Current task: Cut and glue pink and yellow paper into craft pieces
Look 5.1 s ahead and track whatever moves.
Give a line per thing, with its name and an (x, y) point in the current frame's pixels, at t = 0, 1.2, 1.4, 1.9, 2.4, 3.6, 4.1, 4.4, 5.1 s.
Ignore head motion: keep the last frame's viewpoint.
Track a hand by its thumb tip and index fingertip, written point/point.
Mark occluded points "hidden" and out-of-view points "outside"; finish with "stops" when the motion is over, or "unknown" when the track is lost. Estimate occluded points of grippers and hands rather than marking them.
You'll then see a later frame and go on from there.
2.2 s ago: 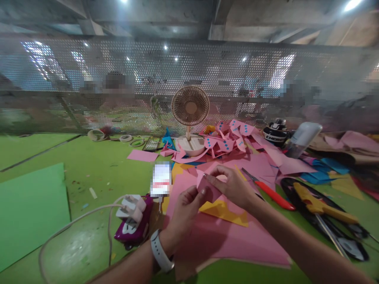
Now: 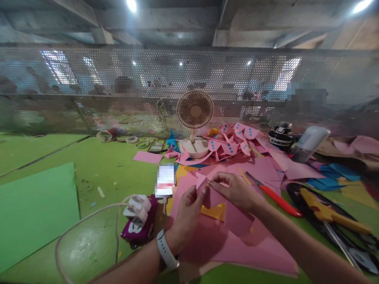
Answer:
folded pink paper craft piece: (203, 184) (217, 184) (215, 181) (220, 178) (217, 176) (221, 182) (210, 184) (209, 185) (207, 182)
yellow hot glue gun: (324, 211) (324, 211) (324, 211) (321, 204) (320, 206) (284, 185) (248, 187) (245, 186) (244, 188)
left hand: (208, 189)/(207, 200) (204, 184)/(198, 168) (202, 182)/(193, 166) (201, 182)/(196, 175) (202, 185)/(197, 182) (203, 184)/(196, 182) (204, 185)/(197, 182) (207, 187)/(200, 182) (209, 189)/(201, 182)
right hand: (211, 183)/(209, 188) (243, 178)/(239, 178) (260, 187)/(255, 186) (350, 229)/(325, 204) (341, 218)/(324, 199) (285, 200)/(280, 194) (242, 198)/(237, 193) (243, 196)/(235, 198) (242, 198)/(235, 204)

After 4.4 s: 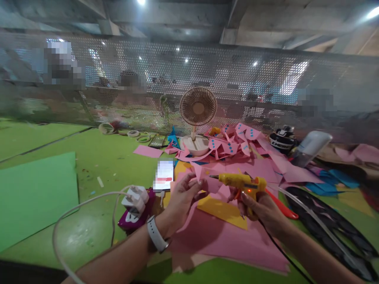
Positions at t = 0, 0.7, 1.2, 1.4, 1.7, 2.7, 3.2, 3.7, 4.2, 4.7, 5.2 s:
folded pink paper craft piece: (207, 181) (205, 177) (205, 177) (205, 178) (205, 178) (205, 178) (210, 181) (215, 179) (209, 174) (209, 174) (204, 175)
yellow hot glue gun: (242, 184) (240, 185) (242, 187) (242, 190) (238, 201) (229, 210) (254, 192) (300, 195) (313, 207) (318, 216) (318, 216)
left hand: (205, 183)/(198, 178) (206, 184)/(199, 177) (207, 184)/(199, 177) (206, 183)/(198, 178) (205, 183)/(199, 178) (205, 183)/(199, 178) (203, 182)/(201, 183) (201, 177)/(196, 176) (193, 170)/(188, 169) (193, 172)/(187, 171) (192, 172)/(188, 172)
right hand: (240, 194)/(231, 195) (238, 195)/(230, 202) (237, 197)/(232, 203) (235, 202)/(232, 199) (237, 209)/(231, 198) (244, 212)/(233, 203) (244, 200)/(239, 191) (300, 201)/(296, 190) (319, 216)/(312, 204) (239, 214)/(230, 191) (211, 214)/(206, 198)

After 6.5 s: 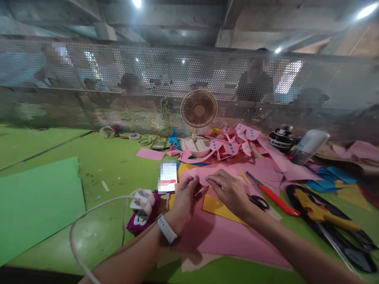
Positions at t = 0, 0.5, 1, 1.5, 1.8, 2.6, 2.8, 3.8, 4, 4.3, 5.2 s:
left hand: (201, 179)/(195, 181) (201, 179)/(196, 181) (198, 176)/(193, 178) (196, 175)/(192, 177) (198, 176)/(194, 178) (206, 184)/(193, 179) (206, 184)/(192, 174) (206, 184)/(188, 169) (205, 183)/(187, 168) (206, 182)/(187, 167) (206, 182)/(195, 176)
right hand: (211, 182)/(206, 181) (214, 182)/(208, 174) (214, 188)/(209, 179) (212, 195)/(206, 183) (212, 191)/(207, 180) (212, 183)/(209, 180) (214, 181)/(211, 179) (215, 182)/(211, 183) stops

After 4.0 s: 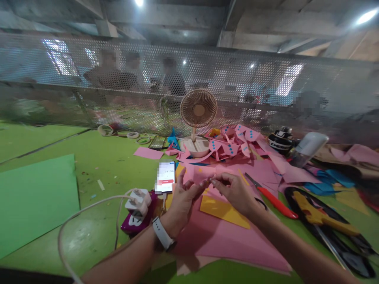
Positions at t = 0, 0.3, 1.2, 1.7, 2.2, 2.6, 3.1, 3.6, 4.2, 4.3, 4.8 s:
left hand: (203, 184)/(185, 169) (204, 183)/(185, 168) (203, 183)/(193, 176) (208, 186)/(200, 186) (208, 186)/(201, 185) (207, 186)/(203, 181) (208, 185)/(203, 181) (208, 186)/(199, 185) (209, 186)/(199, 180) (209, 187)/(201, 181) (211, 188)/(207, 186)

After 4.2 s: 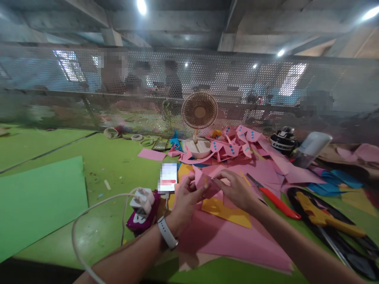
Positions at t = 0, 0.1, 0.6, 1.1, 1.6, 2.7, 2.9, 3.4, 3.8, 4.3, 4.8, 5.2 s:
folded pink paper craft piece: (205, 181) (205, 180) (208, 181) (213, 179) (216, 183) (218, 185) (218, 183) (213, 179) stops
yellow hot glue gun: (321, 218) (321, 218) (321, 218) (321, 218) (315, 207) (318, 187) (284, 181) (242, 185) (241, 185) (243, 185) (242, 187) (240, 195)
left hand: (209, 185)/(201, 179) (210, 186)/(202, 180) (211, 187)/(208, 185) (208, 183)/(204, 187) (208, 182)/(206, 184) (207, 183)/(207, 186) (206, 182)/(205, 186) (207, 182)/(210, 185) (210, 184)/(214, 187) stops
right hand: (214, 180)/(213, 183) (214, 181)/(213, 184) (218, 178)/(216, 183) (230, 162)/(226, 161) (329, 210)/(307, 196) (312, 197)/(302, 187) (277, 185)/(269, 183) (241, 191)/(233, 196) (240, 192)/(232, 198) (241, 193)/(233, 198) (239, 197)/(236, 201) (239, 204)/(236, 197)

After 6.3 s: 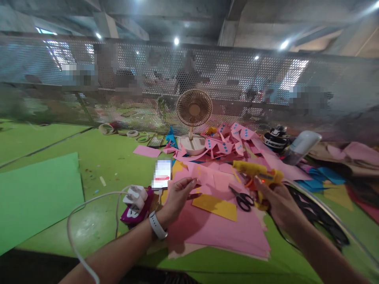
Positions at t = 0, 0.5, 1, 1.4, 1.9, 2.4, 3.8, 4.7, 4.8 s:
folded pink paper craft piece: (207, 177) (206, 172) (203, 170) (200, 167) (199, 169) stops
yellow hot glue gun: (259, 175) (304, 204) (311, 196) (300, 203) (303, 209) stops
left hand: (197, 181)/(199, 183) (194, 178)/(193, 176) (190, 175)/(189, 173) (186, 171)/(185, 169) (186, 172)/(185, 171) stops
right hand: (252, 182)/(248, 185) (306, 208)/(302, 205) (311, 208)/(311, 200) (313, 215)/(304, 202) (235, 196)/(229, 192) (209, 189)/(205, 188) (214, 186)/(210, 185) (212, 186)/(208, 184) (211, 187)/(208, 185)

